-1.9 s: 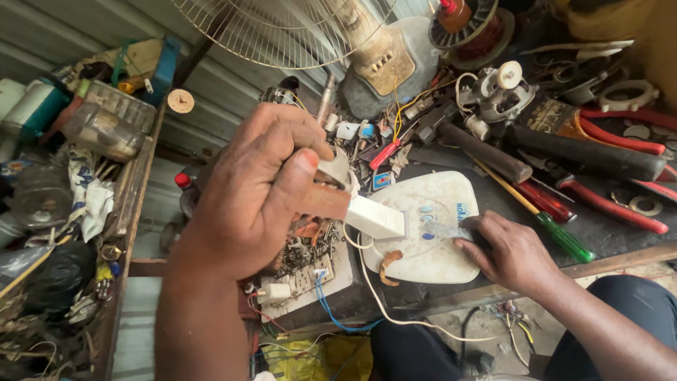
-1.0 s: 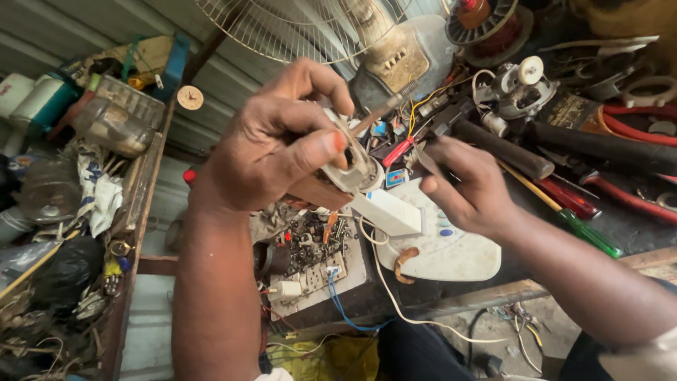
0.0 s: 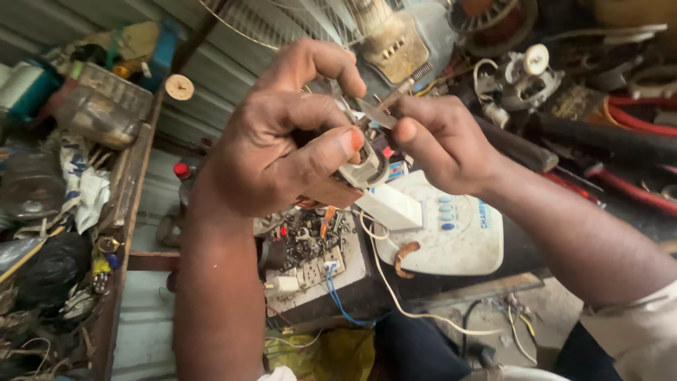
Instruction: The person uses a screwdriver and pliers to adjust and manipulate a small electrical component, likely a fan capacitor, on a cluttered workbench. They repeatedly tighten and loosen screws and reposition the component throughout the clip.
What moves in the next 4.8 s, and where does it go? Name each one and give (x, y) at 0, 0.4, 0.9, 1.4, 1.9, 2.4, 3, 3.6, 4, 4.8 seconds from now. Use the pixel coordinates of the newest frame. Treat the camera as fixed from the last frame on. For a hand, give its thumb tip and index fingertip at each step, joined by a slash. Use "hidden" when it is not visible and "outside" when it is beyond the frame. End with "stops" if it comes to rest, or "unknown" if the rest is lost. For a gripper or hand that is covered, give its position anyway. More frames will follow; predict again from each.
fan motor with steel shaft: (344, 171) (348, 167) (348, 165) (351, 166) (344, 166) (355, 173) (352, 166) (324, 132) (290, 222) (371, 256)
small flat grey scraper blade: (378, 114) (376, 118) (392, 127) (384, 132) (380, 129) (380, 144) (380, 126) (389, 136) (475, 169) (500, 167)
left hand: (348, 150)/(351, 154) (351, 152)/(353, 153) (355, 146)/(354, 151) (353, 143)/(356, 150) (345, 149)/(347, 156) (353, 169)/(352, 176) (347, 152)/(349, 160) (336, 171)/(335, 166) (308, 271)/(297, 228) (370, 322)/(310, 251)
right hand: (404, 130)/(405, 145) (395, 132)/(394, 143) (403, 129)/(406, 157) (392, 135)/(399, 160) (395, 136)/(401, 145) (392, 158)/(372, 144) (413, 138)/(393, 134) (407, 165)/(385, 136) (469, 184)/(472, 188) (491, 219)/(495, 142)

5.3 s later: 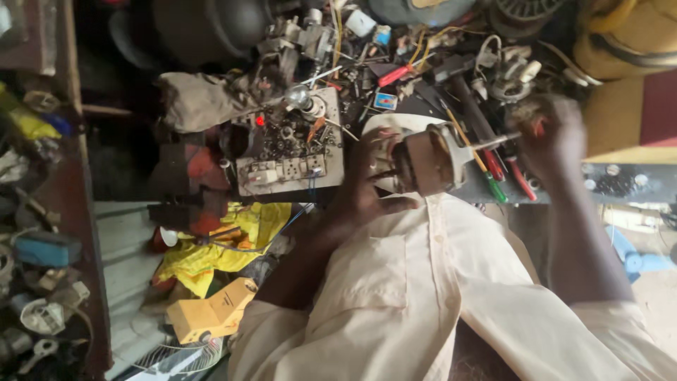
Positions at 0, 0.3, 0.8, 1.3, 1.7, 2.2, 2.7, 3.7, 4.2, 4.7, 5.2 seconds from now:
left hand: (414, 211)/(387, 134) (423, 201)/(390, 134) (425, 190)/(402, 130) (425, 191)/(405, 133) (422, 194)/(402, 133) (423, 192)/(407, 138) (424, 194)/(404, 133) (424, 194)/(411, 131) (425, 190)/(415, 130) (424, 194)/(412, 132) (423, 193)/(414, 126)
right hand: (514, 120)/(530, 100) (484, 190)/(500, 115) (452, 181)/(426, 103) (449, 187)/(429, 112) (451, 187)/(429, 115) (454, 189)/(431, 121) (451, 191)/(430, 118) (447, 196)/(435, 116) (450, 196)/(437, 110) (446, 198)/(436, 109) (443, 200)/(438, 106)

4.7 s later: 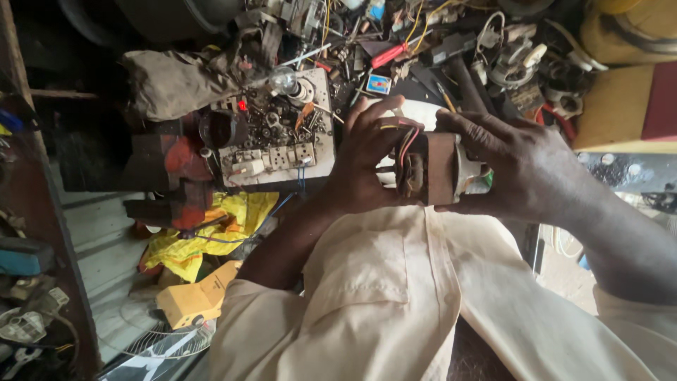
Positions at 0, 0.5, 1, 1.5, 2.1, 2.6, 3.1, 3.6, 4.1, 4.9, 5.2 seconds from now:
fan motor with steel shaft: (438, 167) (438, 166) (436, 152) (430, 131) (431, 130) (443, 130) (478, 138) (468, 146) stops
flat metal file: hidden hidden hidden hidden hidden hidden (501, 118) (524, 128) (518, 137) (469, 143) (464, 135)
left hand: (425, 200)/(417, 132) (423, 197)/(419, 125) (414, 193)/(388, 109) (391, 142)/(380, 130) (394, 133)/(372, 142) (398, 150)/(372, 108) (468, 208)/(499, 99) (469, 187)/(493, 102) (475, 177)/(472, 95) (475, 174)/(477, 94) (474, 175)/(477, 98)
right hand: (449, 208)/(447, 109) (445, 208)/(450, 105) (520, 165)/(535, 137) (506, 130)/(507, 126) (512, 116)/(506, 130) (553, 144)/(551, 145) (500, 130)/(503, 124) (529, 163)/(529, 151) (511, 179)/(503, 179) (479, 187)/(489, 144) (467, 180)/(478, 140)

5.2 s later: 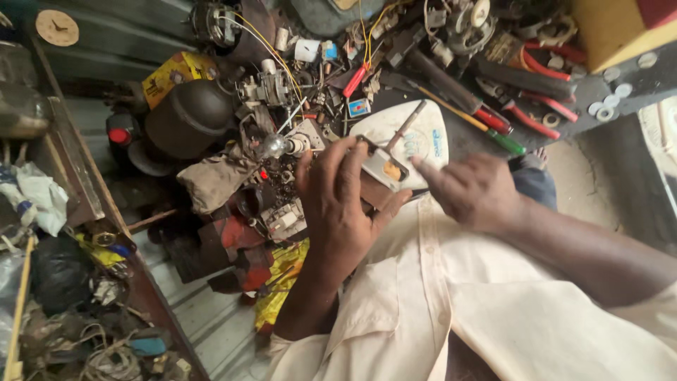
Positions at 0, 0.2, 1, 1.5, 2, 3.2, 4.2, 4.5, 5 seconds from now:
flat metal file: (404, 151) (384, 126) (398, 143) (393, 146) (394, 142) (395, 137) (391, 149) (390, 151) (388, 145)
right hand: (434, 184)/(412, 153) (428, 163)/(412, 137) (423, 171)/(408, 147) (424, 169)/(408, 141) (426, 178)/(411, 138) (430, 177)/(413, 136) (414, 165)/(402, 148) (412, 164)/(401, 147) (408, 163)/(393, 137)

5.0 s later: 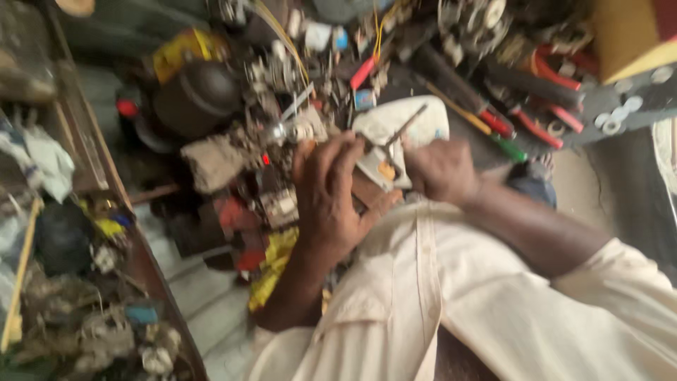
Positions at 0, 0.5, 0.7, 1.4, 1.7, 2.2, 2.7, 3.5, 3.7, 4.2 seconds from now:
flat metal file: (394, 147) (400, 140) (396, 149) (382, 137) (381, 138) (404, 132) (402, 146) (407, 160) (399, 131) (400, 158)
right hand: (412, 167)/(399, 140) (426, 186)/(415, 142) (423, 196)/(405, 144) (419, 190)/(401, 140) (418, 193)/(398, 142) (432, 173)/(418, 134) (424, 162)/(412, 142) (424, 167)/(420, 149) (431, 158)/(425, 134) (427, 189)/(414, 151)

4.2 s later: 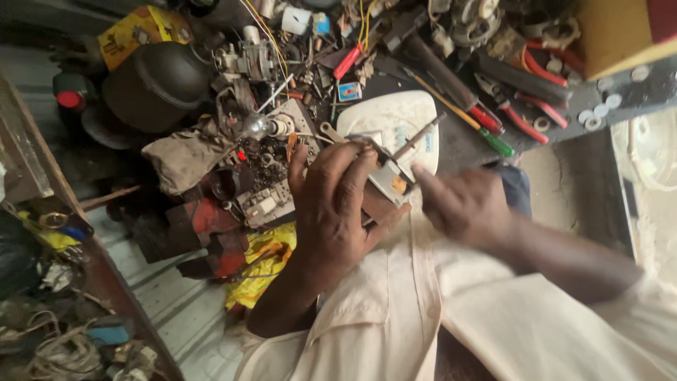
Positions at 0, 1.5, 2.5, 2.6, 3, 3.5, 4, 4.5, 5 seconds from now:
fan motor with steel shaft: (381, 190) (364, 179) (376, 209) (376, 212) (378, 211) (379, 209) (384, 206) (382, 214) (382, 214)
flat metal file: (400, 165) (377, 135) (441, 105) (446, 125) (446, 137) (472, 124) (471, 133) (480, 138) (463, 144)
left hand: (407, 209)/(368, 149) (394, 201)/(349, 147) (409, 230)/(360, 172) (410, 227)/(359, 176) (411, 231)/(364, 171) (412, 235)/(360, 172) (411, 229)/(366, 172) (414, 223)/(365, 169) (417, 233)/(365, 172)
right hand: (426, 196)/(416, 159) (425, 178)/(407, 142) (446, 148)/(461, 143) (445, 155)/(456, 158) (432, 158)/(449, 165) (438, 152)/(450, 147) (440, 147)/(451, 142) (441, 157)/(452, 146) (433, 158)/(441, 141)

